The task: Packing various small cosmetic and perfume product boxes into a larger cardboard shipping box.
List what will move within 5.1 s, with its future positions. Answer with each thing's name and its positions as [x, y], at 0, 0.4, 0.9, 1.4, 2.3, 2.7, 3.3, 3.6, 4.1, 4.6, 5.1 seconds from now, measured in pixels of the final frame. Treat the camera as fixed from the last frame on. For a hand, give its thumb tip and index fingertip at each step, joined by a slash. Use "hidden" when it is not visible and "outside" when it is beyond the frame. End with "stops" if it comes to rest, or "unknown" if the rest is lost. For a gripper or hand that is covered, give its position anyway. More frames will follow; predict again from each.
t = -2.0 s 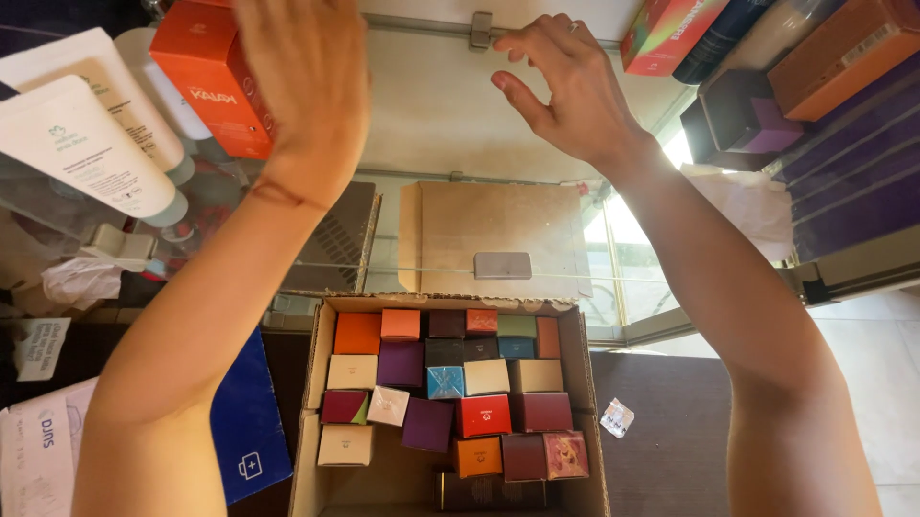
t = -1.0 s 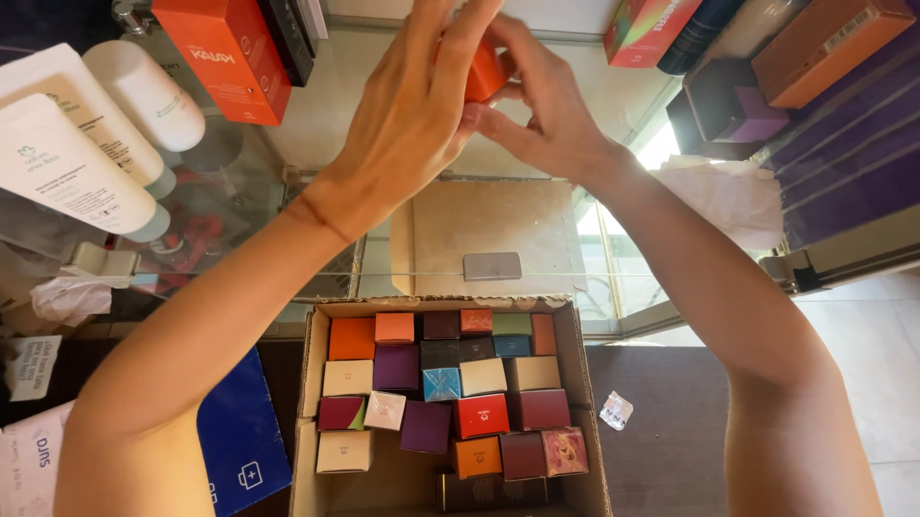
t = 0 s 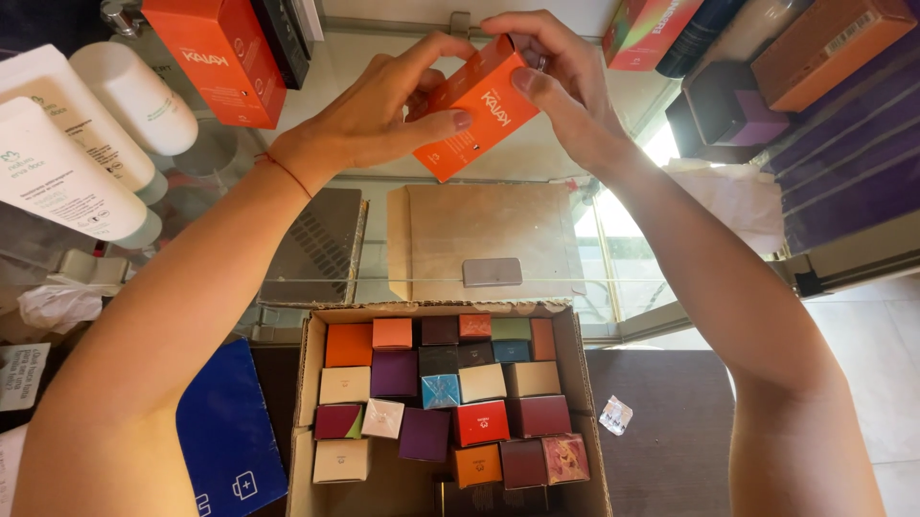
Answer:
orange Kaiak perfume box: [473, 108] [473, 98] [459, 99] [478, 106] [448, 426] [407, 499] [349, 491] [375, 499] [339, 499] stops
left hand: [471, 119]/[477, 71] [456, 71]/[482, 53] [447, 81]/[483, 129] [451, 85]/[484, 124] [419, 38]/[468, 106] [420, 42]/[468, 107] [421, 36]/[471, 101] [420, 34]/[472, 102] [421, 36]/[473, 102] [421, 35]/[472, 102] [426, 34]/[466, 89]
right hand: [523, 73]/[486, 32] [522, 54]/[492, 13] [487, 125]/[484, 44] [501, 90]/[487, 49] [436, 503]/[401, 401] outside/[349, 487] [325, 511]/[335, 514] outside [321, 513]/outside [331, 512]/outside outside

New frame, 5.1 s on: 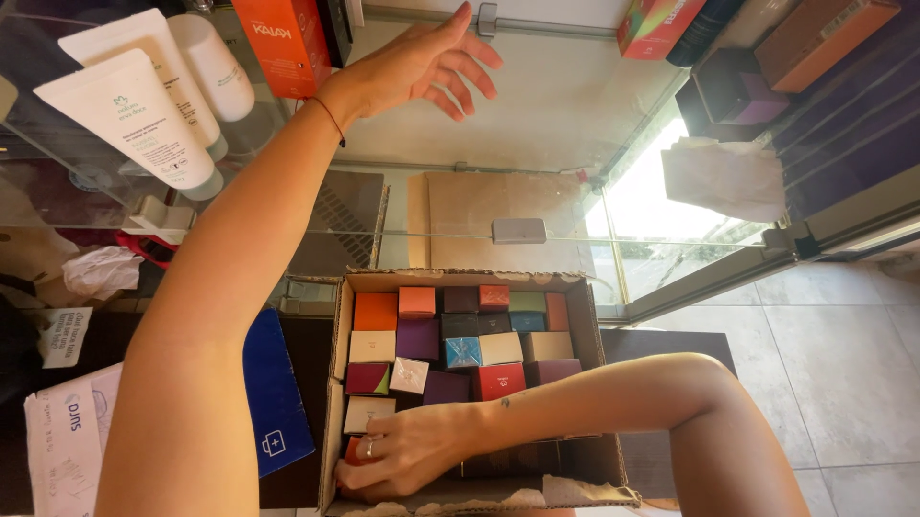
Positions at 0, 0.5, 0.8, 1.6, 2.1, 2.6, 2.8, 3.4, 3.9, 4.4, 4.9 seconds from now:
orange Kaiak perfume box: [283, 43] [292, 25] [297, 15] [524, 38] [515, 65] [517, 70] [515, 70] [507, 65] [479, 54] [489, 68] [487, 70]
right hand: [358, 469]/[351, 472] [433, 189]/[447, 160] [495, 50]/[495, 23] [533, 29]/outside [550, 23]/outside [565, 17]/outside [560, 17]/outside [570, 17]/outside [508, 82]/outside [529, 57]/[518, 16] [515, 68]/outside

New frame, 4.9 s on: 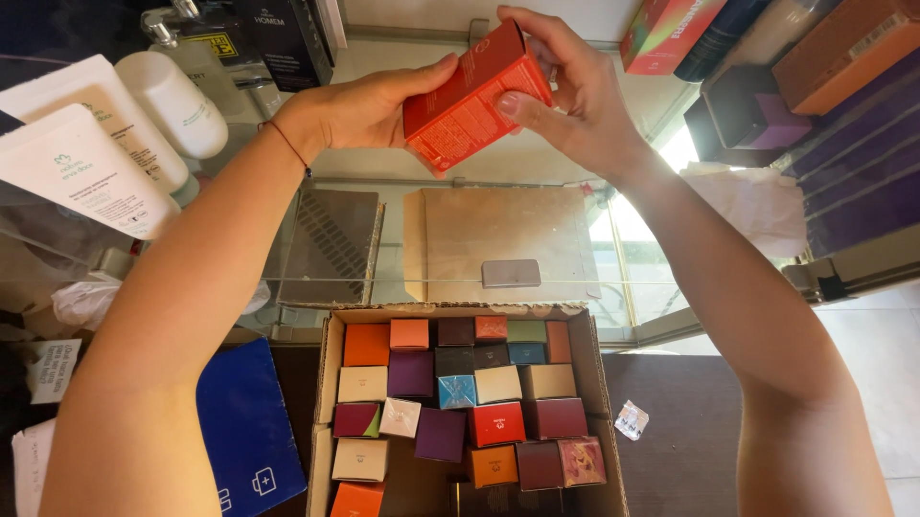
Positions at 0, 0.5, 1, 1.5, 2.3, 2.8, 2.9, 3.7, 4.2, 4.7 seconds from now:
orange Kaiak perfume box: [476, 99] [520, 411] outside [398, 511] [398, 499] stops
black Homem perfume box: [285, 40] [285, 40] [285, 40] [285, 40] [285, 40] [340, 47] [352, 48] [475, 63] [494, 86] [499, 91]
left hand: [451, 59]/[490, 106] [441, 29]/[481, 89] [437, 27]/[477, 87] [436, 26]/[477, 88] [441, 31]/[468, 75] unknown
right hand: [505, 99]/[501, 17] [533, 466]/[510, 404] outside/[384, 508] [390, 508]/[378, 501] [382, 487]/[366, 494] [476, 109]/[479, 103] [488, 73]/[492, 64] [474, 89]/[486, 18] [536, 41]/[524, 17] [547, 36]/[526, 25]

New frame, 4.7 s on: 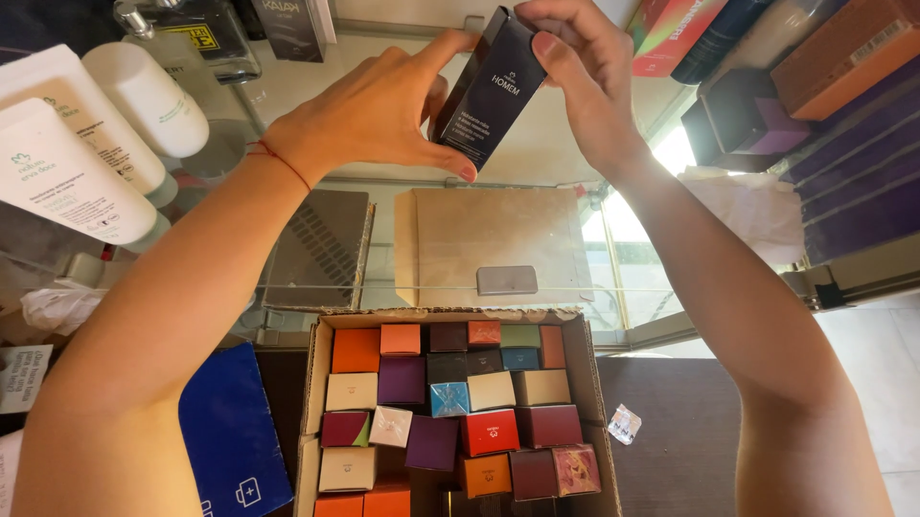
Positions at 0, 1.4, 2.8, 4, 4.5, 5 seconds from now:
black Homem perfume box: [493, 90] [486, 75] outside outside outside outside
left hand: [477, 186]/[482, 54] [455, 50]/[492, 85] [462, 168]/[459, 161] [431, 154]/[443, 164] [431, 163]/[438, 170] [436, 152]/[444, 165]
right hand: [543, 34]/[521, 22] [551, 20]/outside outside/[473, 465] outside/[420, 502] outside/[511, 496] outside/[508, 516]

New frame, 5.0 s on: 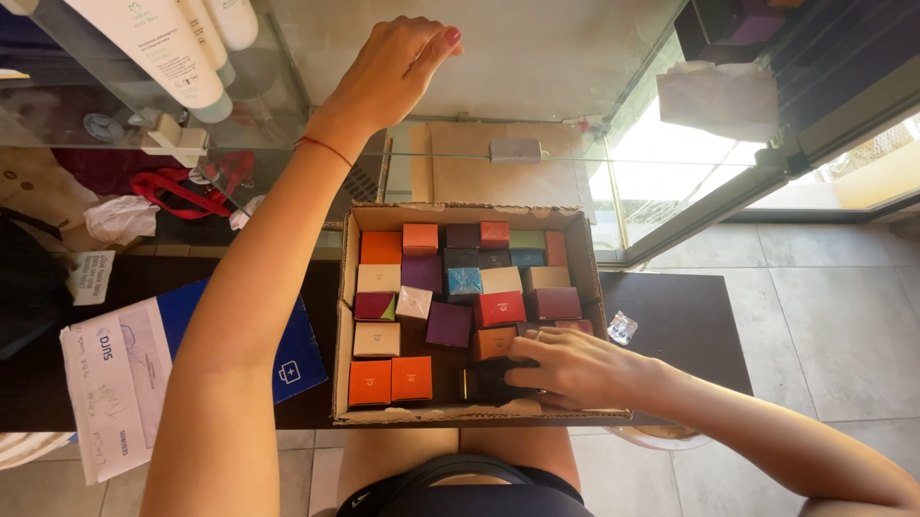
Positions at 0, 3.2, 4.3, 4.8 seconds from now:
black Homem perfume box: [553, 378] [589, 388] stops
left hand: [453, 29]/[459, 62] [524, 62]/outside [523, 69]/[530, 33] outside
right hand: [534, 391]/[515, 380] outside outside outside

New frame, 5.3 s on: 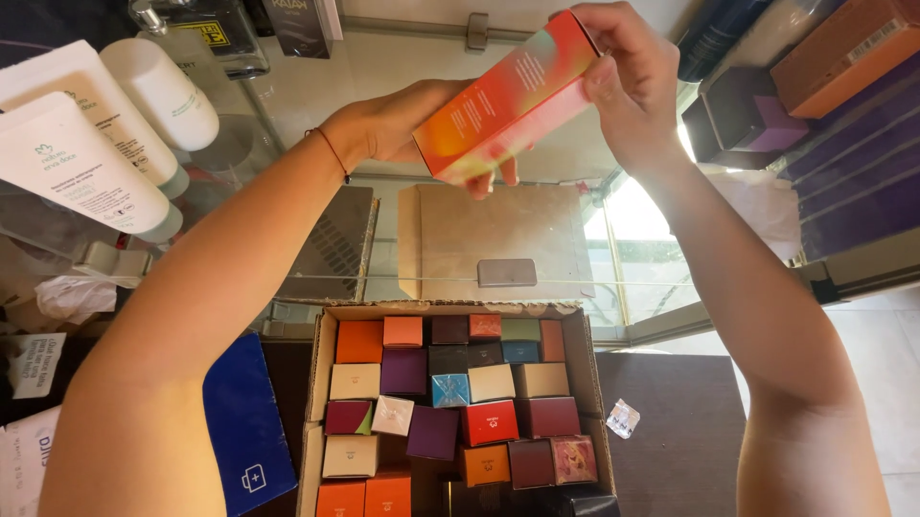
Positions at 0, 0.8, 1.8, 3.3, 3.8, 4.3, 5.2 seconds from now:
multicolored Humor perfume box: [510, 98] [522, 100] [466, 504] [470, 514] stops
gray Kaiak perfume box: [300, 24] [300, 24] hidden hidden hidden hidden [506, 59]
left hand: [503, 85]/[524, 151] [502, 55]/[538, 130] [467, 73]/[518, 106] [450, 30]/[508, 68] unknown
right hand: [605, 69]/[562, 28] [624, 45]/[564, 25] outside/[433, 480] outside/[414, 458] unknown

